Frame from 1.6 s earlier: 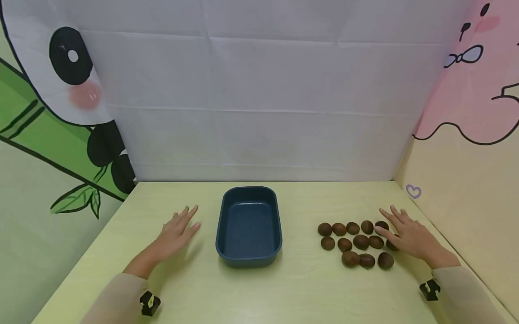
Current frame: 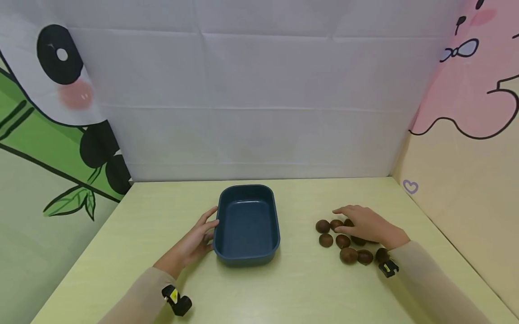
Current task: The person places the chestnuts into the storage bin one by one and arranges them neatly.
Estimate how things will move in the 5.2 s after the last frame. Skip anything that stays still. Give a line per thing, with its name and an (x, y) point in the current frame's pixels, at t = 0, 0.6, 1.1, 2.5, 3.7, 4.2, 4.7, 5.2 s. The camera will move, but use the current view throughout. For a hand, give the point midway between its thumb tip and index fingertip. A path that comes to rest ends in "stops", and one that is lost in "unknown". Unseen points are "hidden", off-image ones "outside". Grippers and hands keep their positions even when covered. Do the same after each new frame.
brown chestnut: (323, 226) (323, 226) (320, 222) (234, 192) (237, 204) stops
right hand: (327, 220) (313, 226) (310, 222) (224, 192) (231, 197) (242, 193) (275, 212) (309, 233)

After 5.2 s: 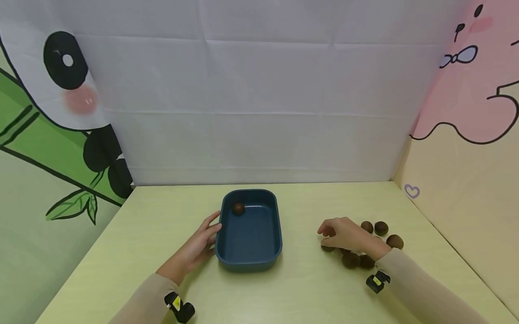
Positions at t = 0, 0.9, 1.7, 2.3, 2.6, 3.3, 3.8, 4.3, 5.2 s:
brown chestnut: (328, 246) (325, 243) (288, 214) (242, 205) (237, 205) (237, 218) stops
right hand: (311, 238) (315, 242) (278, 215) (235, 205) (228, 205) (229, 218) (228, 216) (237, 209) (298, 206)

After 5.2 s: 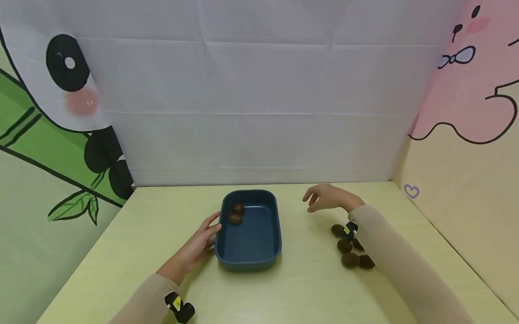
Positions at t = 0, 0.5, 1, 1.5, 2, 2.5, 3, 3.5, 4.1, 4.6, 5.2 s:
brown chestnut: (338, 230) (338, 230) (338, 230) (330, 224) (305, 213) (264, 207) (237, 217) (236, 225) stops
right hand: (298, 206) (324, 227) (327, 230) (320, 225) (296, 215) (254, 210) (228, 218) (226, 226) (230, 224) (232, 220) (263, 220)

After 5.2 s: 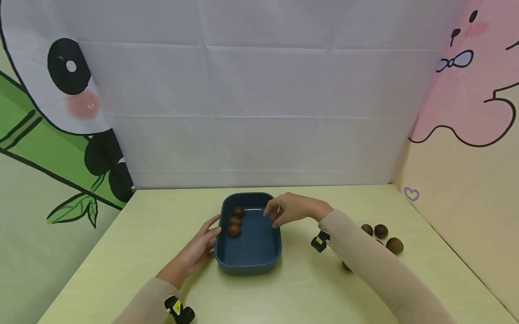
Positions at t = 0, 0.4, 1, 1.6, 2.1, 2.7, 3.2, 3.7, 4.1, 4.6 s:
brown chestnut: (345, 248) (345, 248) (344, 248) (342, 245) (320, 236) (257, 234) (236, 240) stops
right hand: (263, 222) (299, 232) (333, 248) (331, 246) (309, 237) (247, 235) (226, 241) (228, 239) (231, 237) (250, 227)

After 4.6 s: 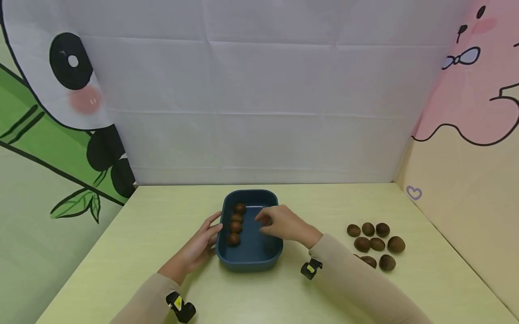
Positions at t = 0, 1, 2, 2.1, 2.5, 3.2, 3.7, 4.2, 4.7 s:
brown chestnut: (351, 261) (351, 261) (339, 251) (334, 249) (301, 238) (243, 248) (234, 250) stops
right hand: (251, 225) (335, 252) (329, 251) (323, 248) (291, 239) (235, 249) (226, 252) (226, 251) (242, 237)

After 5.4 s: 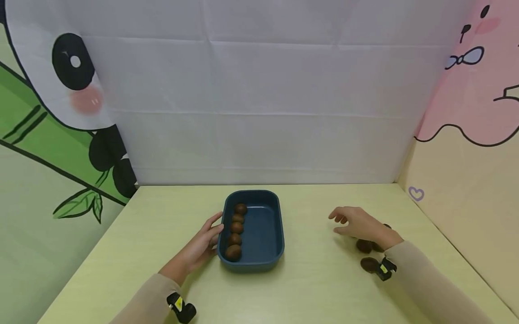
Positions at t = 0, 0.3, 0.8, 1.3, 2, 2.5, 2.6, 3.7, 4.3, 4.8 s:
brown chestnut: (356, 230) (356, 230) (355, 230) (345, 224) (293, 203) (252, 199) (249, 199) (253, 207) stops
right hand: (324, 224) (341, 227) (341, 231) (331, 225) (281, 204) (240, 199) (238, 200) (248, 208) (242, 196) (259, 201)

